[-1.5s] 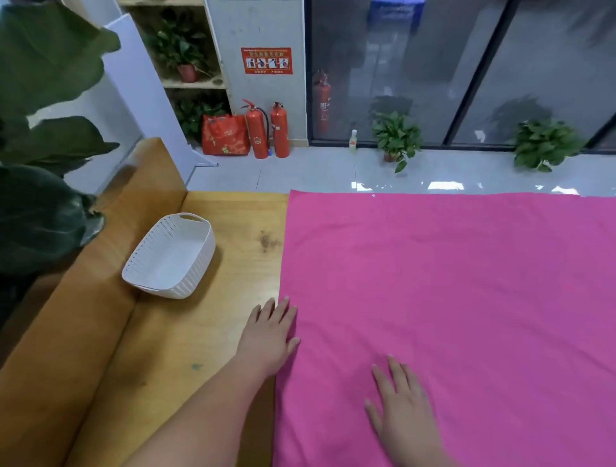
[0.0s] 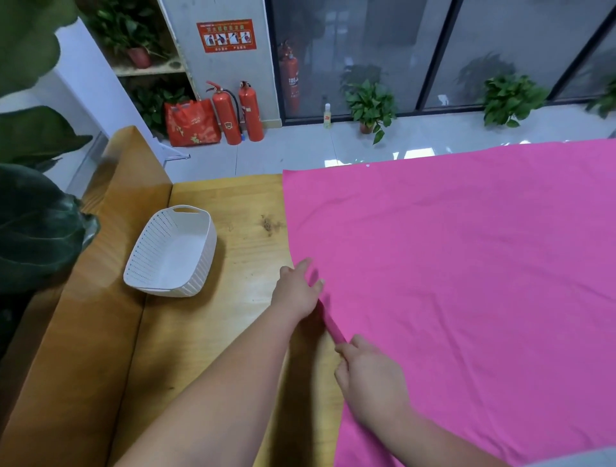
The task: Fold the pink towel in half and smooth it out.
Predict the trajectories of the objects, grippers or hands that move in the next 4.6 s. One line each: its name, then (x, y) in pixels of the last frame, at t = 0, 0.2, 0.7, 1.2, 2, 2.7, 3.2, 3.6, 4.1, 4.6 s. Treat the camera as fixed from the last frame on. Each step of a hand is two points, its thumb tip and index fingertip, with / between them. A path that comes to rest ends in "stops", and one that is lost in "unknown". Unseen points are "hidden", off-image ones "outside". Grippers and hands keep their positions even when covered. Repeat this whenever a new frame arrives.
pink towel: (472, 299) (482, 296) (494, 291) (559, 278) outside outside outside outside (590, 243) (587, 249)
left hand: (320, 280)/(308, 259) (320, 263)/(313, 251) (290, 278)/(286, 253) (350, 224)/(348, 210) outside/(557, 125) outside outside outside outside outside
right hand: (339, 364)/(336, 355) (354, 353)/(362, 350) (339, 375)/(325, 363) (407, 345)/(411, 299) outside outside outside outside outside outside

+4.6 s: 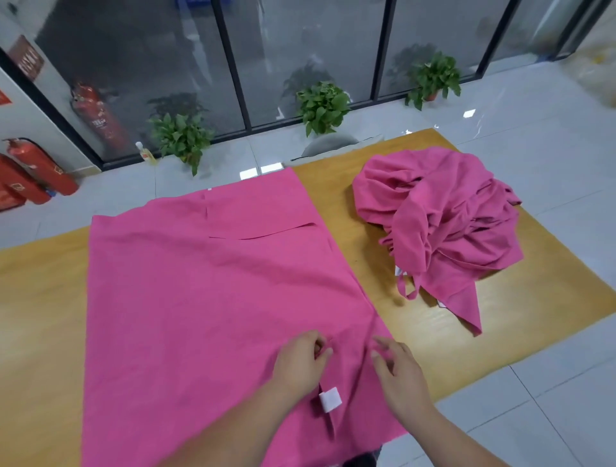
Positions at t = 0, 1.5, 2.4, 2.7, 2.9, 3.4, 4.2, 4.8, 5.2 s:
pink towel: (226, 303) (256, 355) (255, 353) (258, 369) (260, 356) (262, 353) (237, 369) (228, 377) (227, 375)
left hand: (329, 351)/(326, 351) outside outside outside outside outside outside outside outside
right hand: (374, 353)/(373, 339) (434, 409)/(437, 418) (430, 401)/(428, 406) (439, 388)/(431, 392) (433, 409)/(425, 412) (438, 417)/(431, 415) (356, 461)/(351, 443) outside/(293, 461) outside/(292, 462)

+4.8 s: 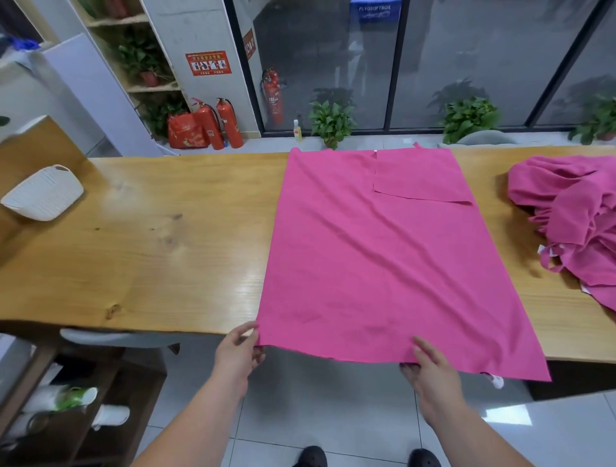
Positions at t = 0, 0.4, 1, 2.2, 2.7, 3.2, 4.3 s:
pink towel: (387, 255) (386, 255) (397, 251) (370, 272) (358, 256) (361, 254) (361, 285)
left hand: (257, 334)/(257, 324) (255, 345)/(249, 339) (272, 269)/(278, 250) (232, 380)/(242, 361) (266, 345)/(272, 319) (304, 309)/(296, 296) (325, 309)/(314, 293)
right hand: (414, 354)/(412, 339) (412, 354)/(410, 340) (432, 343)/(432, 323) (389, 386)/(401, 383) (428, 372)/(435, 353) (433, 309)/(451, 305) (432, 313)/(434, 297)

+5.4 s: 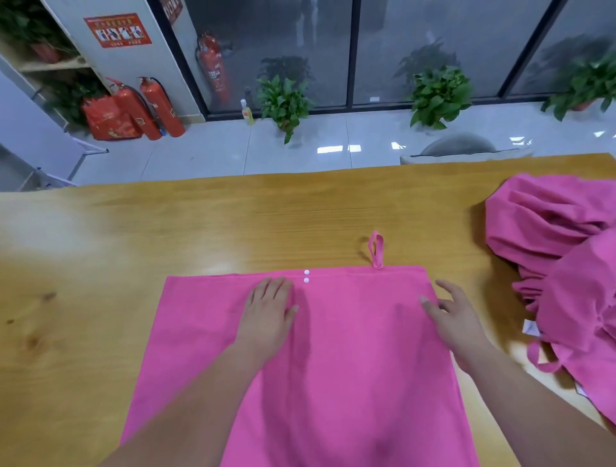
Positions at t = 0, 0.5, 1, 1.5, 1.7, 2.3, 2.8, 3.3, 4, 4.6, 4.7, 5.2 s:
pink towel: (308, 376) (314, 360) (313, 354) (313, 351) (311, 350) (306, 366) (307, 387) (322, 382) (328, 371) (326, 370) (326, 370) (318, 373)
left hand: (293, 305)/(288, 281) (305, 279)/(300, 280) (304, 270)/(299, 265) (308, 275)/(301, 272) (304, 269)/(298, 270) (282, 272)/(282, 277) (279, 274)/(278, 281) (282, 275)/(278, 283) (316, 316)/(315, 305) (272, 312)/(263, 288) (249, 307)/(242, 287) (204, 299)/(193, 295)
right hand: (420, 299)/(433, 282) (423, 288)/(414, 282) (426, 279)/(423, 263) (423, 271)/(427, 267) (432, 265)/(434, 270) (421, 283)/(426, 287) (422, 285)/(427, 296) (466, 272)/(470, 282) (448, 282)/(455, 280) (339, 331)/(341, 299) (317, 334)/(323, 301) (315, 338)/(320, 296)

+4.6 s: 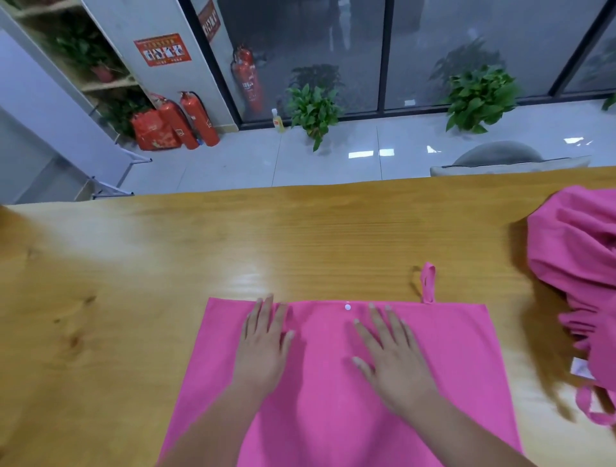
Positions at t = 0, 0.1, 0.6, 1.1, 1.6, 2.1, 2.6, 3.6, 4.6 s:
pink towel: (342, 395) (342, 395) (334, 396) (296, 405) (287, 410) (323, 394) (323, 394) (320, 368) (316, 326)
left hand: (288, 329)/(281, 304) (266, 323)/(261, 301) (225, 310)/(215, 306) (214, 323)/(205, 318) (184, 305)/(178, 305) (230, 344)/(229, 317) (273, 329)/(267, 299) (239, 326)/(229, 295) (264, 289)/(252, 264)
right hand: (356, 354)/(360, 320) (333, 355)/(341, 321) (332, 359)/(338, 315) (326, 356)/(335, 315) (336, 348)/(333, 320) (337, 351)/(350, 316) (314, 336)/(324, 304) (391, 332)/(410, 302) (343, 287)/(360, 262)

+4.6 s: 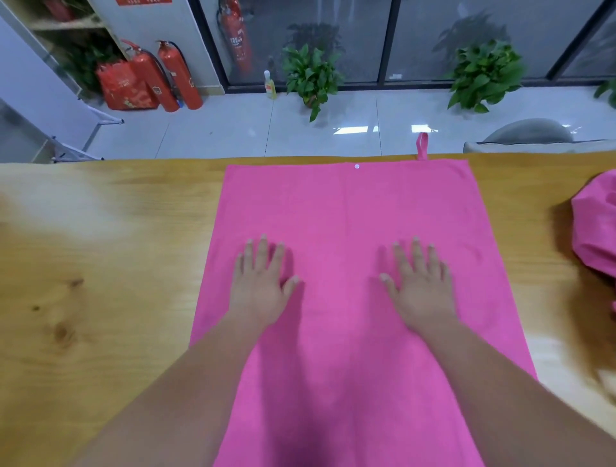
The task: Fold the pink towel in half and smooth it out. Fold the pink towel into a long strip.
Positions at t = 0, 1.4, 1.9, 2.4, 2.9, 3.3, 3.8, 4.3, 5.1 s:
pink towel: (351, 313) (351, 331) (351, 331) (351, 331) (351, 331) (351, 331) (351, 331) (351, 331) (350, 325)
left hand: (294, 273)/(277, 245) (311, 438)/(308, 385) (243, 443)/(234, 390) outside/(205, 450) outside (177, 465)/(188, 410) (175, 361)/(193, 329) (200, 302)/(209, 259) (210, 279)/(207, 253)
right hand: (387, 272)/(401, 244) (334, 422)/(351, 375) (472, 456)/(505, 428) outside/(369, 455) outside outside/(259, 442) (169, 452)/(204, 402) (168, 409)/(209, 367) (184, 419)/(191, 387)

